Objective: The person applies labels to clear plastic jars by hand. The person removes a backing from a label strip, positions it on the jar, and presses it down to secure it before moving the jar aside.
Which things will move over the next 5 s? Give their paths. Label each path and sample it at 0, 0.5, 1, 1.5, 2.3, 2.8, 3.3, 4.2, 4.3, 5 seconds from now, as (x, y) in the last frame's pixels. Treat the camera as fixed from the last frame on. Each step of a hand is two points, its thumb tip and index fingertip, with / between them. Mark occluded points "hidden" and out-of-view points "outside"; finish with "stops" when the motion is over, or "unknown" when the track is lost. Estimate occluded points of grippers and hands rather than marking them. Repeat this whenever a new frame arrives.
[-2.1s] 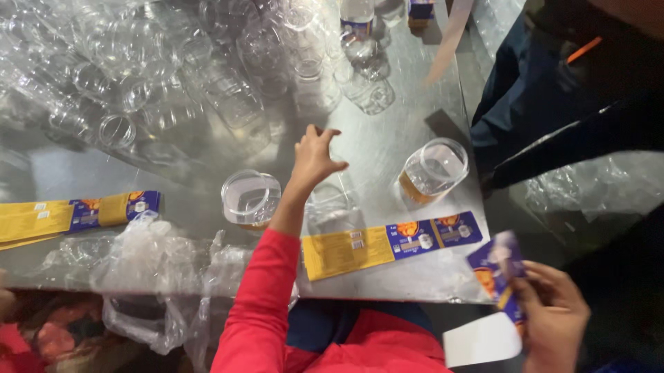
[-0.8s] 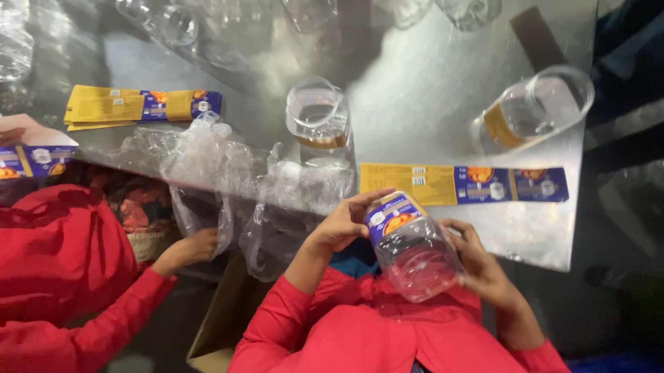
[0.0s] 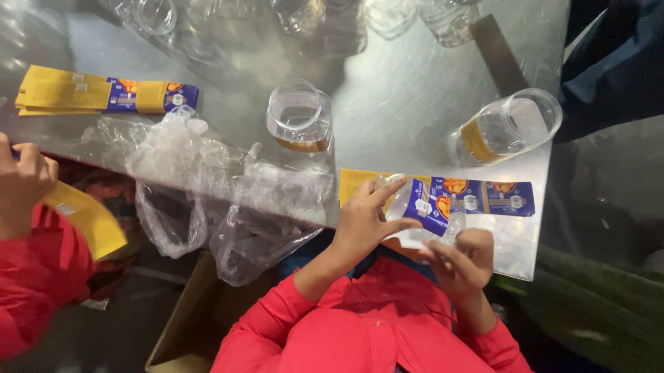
clear plastic jar: (420, 210) (406, 213) (259, 207) (191, 365) hidden hidden hidden hidden hidden hidden
purple and yellow label strip: (426, 207) (430, 212) (258, 230) hidden hidden hidden hidden hidden hidden hidden
clear plastic jar with yellow label: (300, 119) (300, 119) (275, 150) (199, 321) hidden hidden hidden hidden hidden hidden
purple and yellow label strip: hidden hidden hidden hidden (436, 190) (453, 179) (447, 212) (494, 220) (499, 223) (427, 270)
left hand: (417, 223)/(403, 181) (422, 230)/(400, 181) (270, 201)/(252, 168) (219, 341)/(205, 325) (287, 282)/(276, 276) (302, 227)/(293, 214) (390, 230)/(396, 217) (397, 186)/(402, 179) (390, 171)/(395, 166) (409, 255)/(406, 233)
right hand: (417, 251)/(432, 242) (440, 219)/(452, 190) (398, 213)/(408, 184) (379, 202)/(379, 185) (391, 204)/(393, 199) (398, 204)/(402, 199) (399, 234)/(397, 213) (603, 272)/(613, 261) (610, 271)/(637, 259) (422, 267)/(422, 246)

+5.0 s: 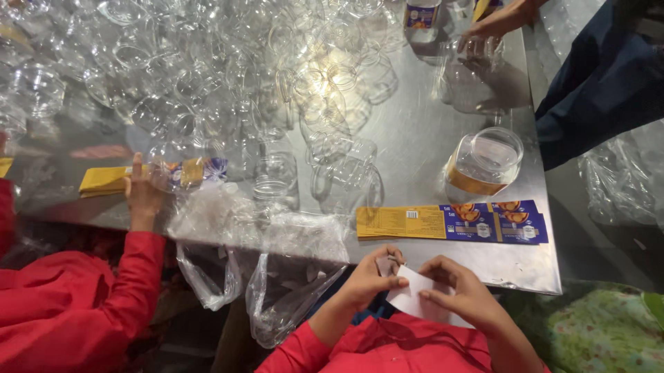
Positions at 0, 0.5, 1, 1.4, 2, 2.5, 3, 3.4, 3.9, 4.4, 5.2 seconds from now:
clear plastic jar: (276, 178) (276, 178) (276, 178) (276, 178) (276, 178) (326, 250) (386, 312) (389, 306) (379, 213) (391, 230) (350, 258)
purple and yellow label strip: (427, 297) (422, 298) (437, 288) (385, 292) (552, 268) (513, 271) (393, 308) (392, 296) (368, 217) (398, 226) (367, 255)
left hand: (407, 284)/(402, 264) (409, 283)/(417, 271) (385, 295)/(382, 271) (299, 275)/(305, 274) (281, 227)/(269, 218) (299, 240)/(302, 226) (351, 301)/(379, 272) (358, 300)/(377, 263) (361, 238)/(331, 208) (391, 252)/(370, 220) (358, 276)/(343, 250)
right hand: (423, 295)/(421, 275) (433, 290)/(423, 277) (432, 271)/(421, 266) (411, 295)/(395, 281) (559, 277)/(562, 268) (519, 258)/(523, 258) (410, 300)/(397, 290) (416, 293)/(401, 277) (397, 289)/(396, 266) (398, 289)/(410, 274) (391, 249)/(393, 209)

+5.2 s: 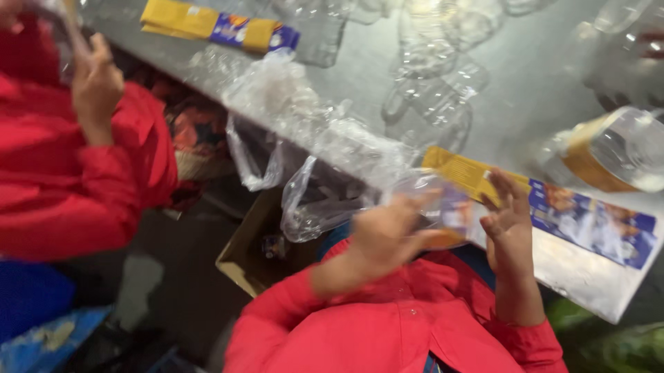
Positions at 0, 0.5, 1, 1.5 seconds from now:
purple and yellow label strip: (534, 204) (534, 204) (534, 217) (532, 231)
left hand: (429, 231)/(427, 197) (274, 199)/(260, 184) (446, 204)/(454, 185) (449, 217)/(457, 217)
right hand: (478, 217)/(502, 172) (468, 203)/(464, 193) (460, 227)/(471, 206) (466, 240)/(461, 226)

